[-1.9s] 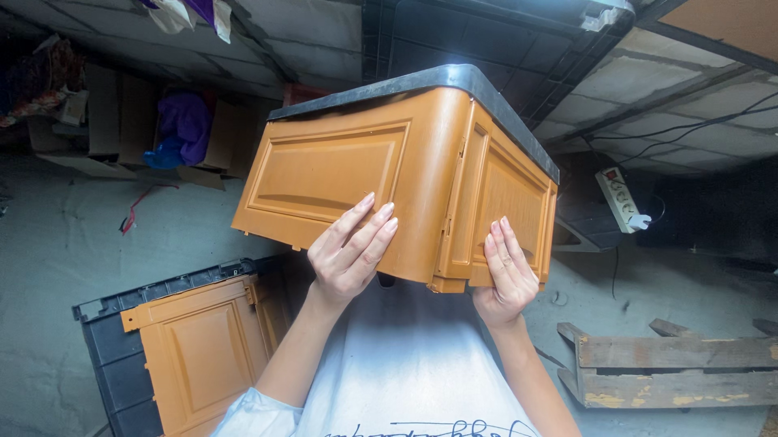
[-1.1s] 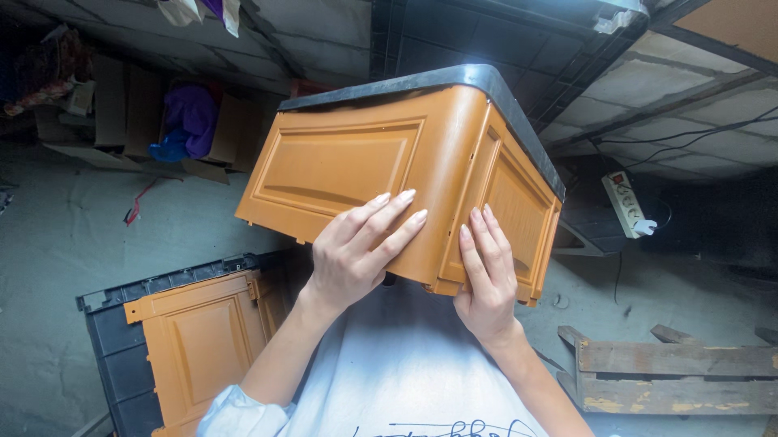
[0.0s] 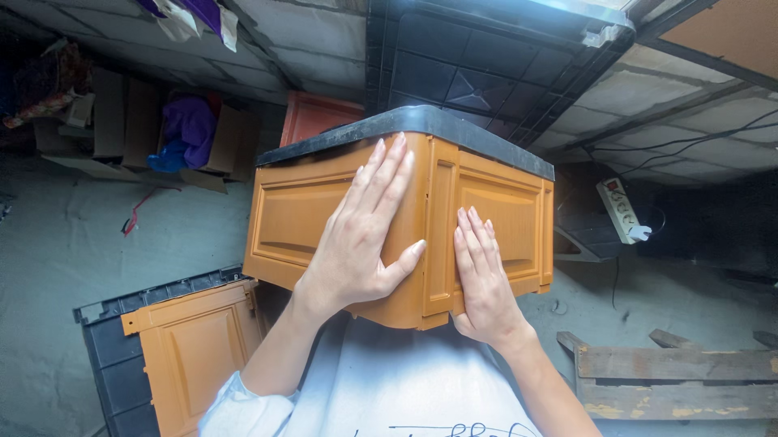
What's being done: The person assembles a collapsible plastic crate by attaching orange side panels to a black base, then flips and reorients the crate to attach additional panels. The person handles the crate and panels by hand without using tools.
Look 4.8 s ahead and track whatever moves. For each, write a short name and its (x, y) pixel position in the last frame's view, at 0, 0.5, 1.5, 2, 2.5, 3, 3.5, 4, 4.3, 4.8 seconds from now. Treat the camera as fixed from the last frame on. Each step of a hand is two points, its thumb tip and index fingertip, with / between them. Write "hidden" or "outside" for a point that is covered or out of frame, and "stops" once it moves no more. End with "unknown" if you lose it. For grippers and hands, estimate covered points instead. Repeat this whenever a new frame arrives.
orange three-sided crate with black base: (404, 212) (402, 217) (404, 217) (404, 217) (408, 217) (403, 228) (379, 232) (377, 238) (375, 239) (370, 253)
left hand: (419, 244)/(408, 150) (417, 245)/(416, 155) (401, 254)/(429, 183) (406, 255)/(420, 163) (418, 251)/(417, 152) (410, 259)/(411, 166) (372, 234)/(338, 166) (370, 253)/(315, 179) (375, 256)/(326, 184) (350, 292)/(309, 215)
right hand: (449, 281)/(459, 228) (453, 280)/(458, 231) (445, 285)/(443, 239) (456, 287)/(449, 239) (438, 320)/(458, 237) (447, 196)/(477, 130) (407, 205)/(435, 142) (397, 237)/(413, 148) (399, 246)/(411, 154) (401, 223)/(412, 155)

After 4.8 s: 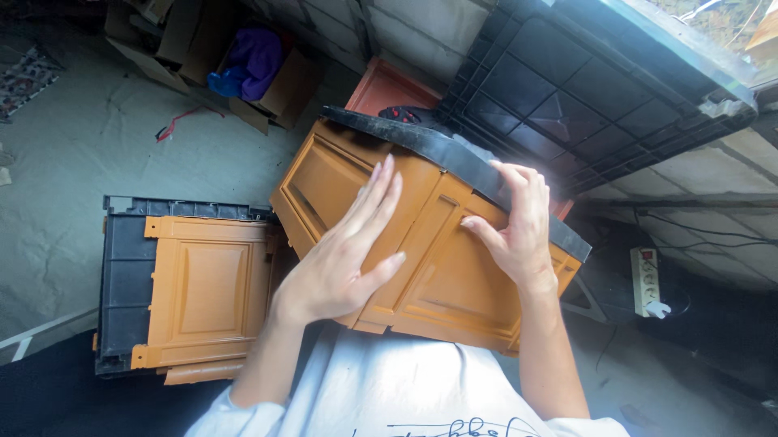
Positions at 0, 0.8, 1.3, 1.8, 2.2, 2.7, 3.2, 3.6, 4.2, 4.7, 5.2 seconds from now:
orange three-sided crate with black base: (425, 233) (433, 222) (442, 214) (459, 205) (452, 187) (460, 209) (481, 220) (476, 211) (483, 209) (486, 177) (486, 177)
left hand: (398, 260)/(393, 175) (375, 252)/(384, 214) (377, 232)/(404, 220) (449, 245)/(470, 229) (505, 238)/(517, 239) (537, 186)/(549, 184) (390, 205)/(382, 185) (370, 202)/(366, 205) (385, 212)/(379, 205) (363, 274)/(360, 280) (310, 340)/(305, 317)
right hand: (459, 220)/(498, 161) (528, 228)/(564, 188) (586, 246)/(608, 209) (611, 327)/(635, 252) (527, 295)/(528, 295) (575, 300)/(580, 291) (567, 279)/(567, 281) (564, 260)/(562, 263) (561, 277)/(564, 272) (531, 351)/(529, 336) (444, 357)/(439, 342)

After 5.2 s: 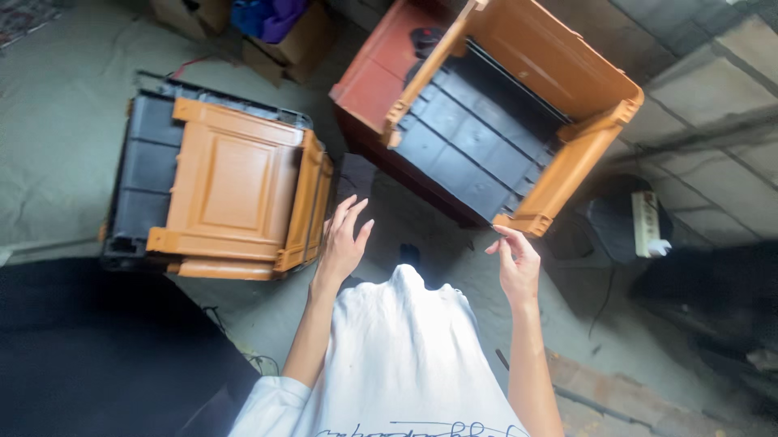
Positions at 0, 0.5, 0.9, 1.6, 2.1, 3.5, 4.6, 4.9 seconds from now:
black ribbed square panel: (151, 172) (151, 172) (151, 172) (178, 167) (199, 156) (178, 131) (111, 133) (107, 131)
orange side panel with tabs: (236, 182) (236, 182) (236, 182) (236, 182) (251, 163) (283, 161) (340, 176) (261, 146)
orange panel with curved ends: (225, 269) (225, 269) (225, 269) (225, 269) (225, 269) (196, 249) (177, 235) (196, 157)
left hand: (370, 223)/(364, 202) (247, 293)/(236, 277) (243, 295)/(229, 282) (157, 215)/(149, 207) (179, 186)/(176, 188) (154, 190)/(149, 190) (39, 187)/(38, 192) (38, 192)/(40, 194)
right hand: (501, 241)/(496, 229) (367, 266)/(367, 267) (362, 250)/(360, 256) (202, 228)/(210, 210) (197, 207)/(216, 203) (202, 218)/(224, 214) (266, 198)/(271, 206) (245, 214)/(258, 203)

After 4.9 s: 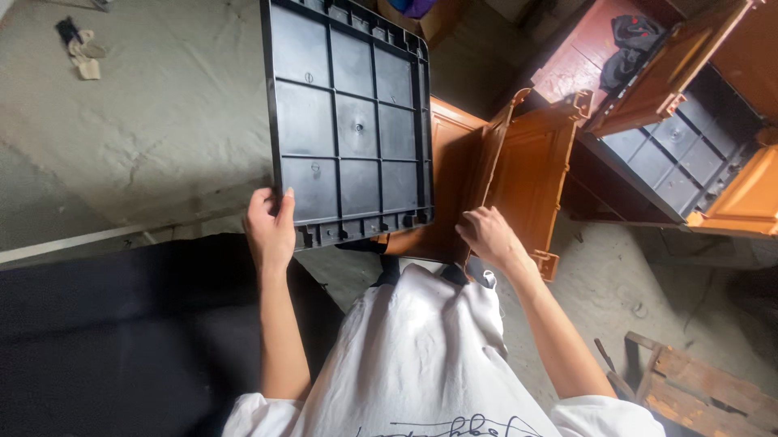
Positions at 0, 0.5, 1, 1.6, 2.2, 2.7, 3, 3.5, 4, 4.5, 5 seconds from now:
black ribbed square panel: (355, 126) (359, 111) (429, 121) (596, 215) (632, 414) (759, 332) (742, 229) (764, 169) (771, 109) outside outside
orange panel with curved ends: (489, 176) (416, 133) stops
left hand: (289, 191)/(283, 191) (278, 204)/(282, 205) (327, 210)/(329, 208) (475, 190)/(462, 199) (609, 302)/(617, 300) (650, 231)/(638, 235) (647, 159)/(628, 171) (647, 126)/(616, 142) (683, 78)/(658, 100) (669, 96)/(656, 115) (674, 124)/(663, 128)
right hand: (459, 228)/(467, 216) (478, 170)/(473, 166) (551, 183)/(538, 192) (641, 314)/(624, 295) (663, 421)/(652, 384) (736, 416)/(730, 387) outside/(762, 317) outside outside outside/(772, 181) outside

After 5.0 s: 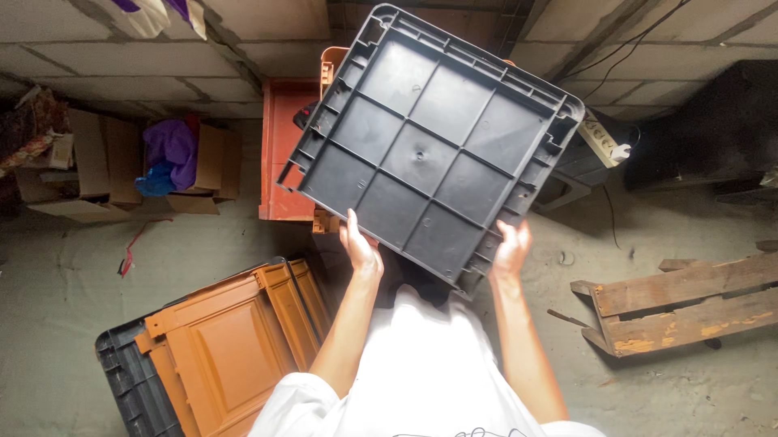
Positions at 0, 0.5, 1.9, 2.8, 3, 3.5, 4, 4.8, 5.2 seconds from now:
black ribbed square panel: (419, 154) (414, 173) (410, 166) (410, 164) (408, 167) (407, 172) (408, 174) (420, 171) (428, 164)
left hand: (352, 211)/(357, 208) (369, 246)/(363, 234) (377, 240)/(369, 239) (377, 238)/(377, 238) (376, 242)/(383, 244) (379, 247)/(375, 246) (344, 264)/(360, 250) (348, 169)/(322, 153) (359, 135)/(323, 109)
right hand: (502, 224)/(505, 203) (516, 211)/(509, 192) (508, 178)/(513, 181) (509, 177)/(520, 188) (509, 178)/(520, 188) (506, 178)/(516, 189) (508, 178)/(517, 184) (479, 159)/(502, 118) (445, 136)/(463, 102)

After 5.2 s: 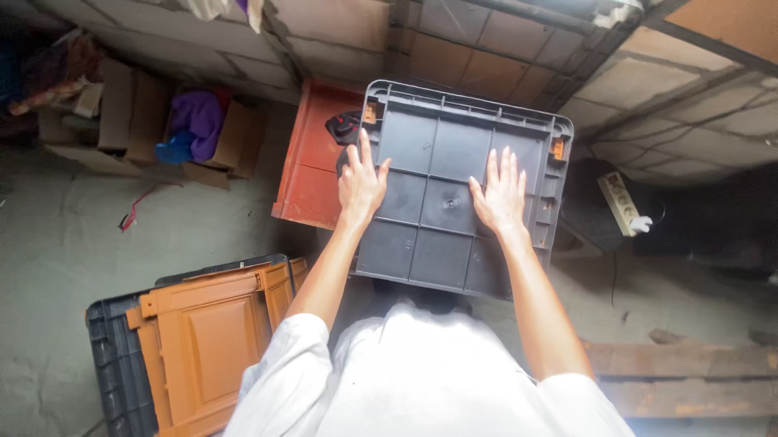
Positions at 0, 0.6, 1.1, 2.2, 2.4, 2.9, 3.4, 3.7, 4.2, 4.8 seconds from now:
orange three-sided crate with black base: (370, 114) (370, 114) (376, 111) (402, 68) (329, 84) (293, 109) (287, 108) (295, 109) (296, 102) (392, 98)
black ribbed square panel: (450, 202) (449, 198) (453, 203) (403, 204) (356, 222) (324, 237) (323, 236) (328, 239) (323, 234) (377, 229)
left hand: (389, 159)/(360, 127) (377, 152)/(351, 134) (357, 143)/(360, 168) (265, 169)/(269, 182) (208, 204)/(213, 210) (173, 222)/(185, 237) (173, 225)/(187, 233) (178, 223)/(190, 231) (173, 217)/(185, 226) (244, 178)/(252, 187)
right hand: (472, 178)/(496, 148) (550, 153)/(574, 142) (560, 156)/(551, 174) (542, 160)/(534, 154) (487, 167)/(483, 157) (439, 167)/(434, 162) (430, 213)/(431, 205) (435, 233)/(437, 211) (438, 214)/(436, 199) (496, 230)/(494, 223)

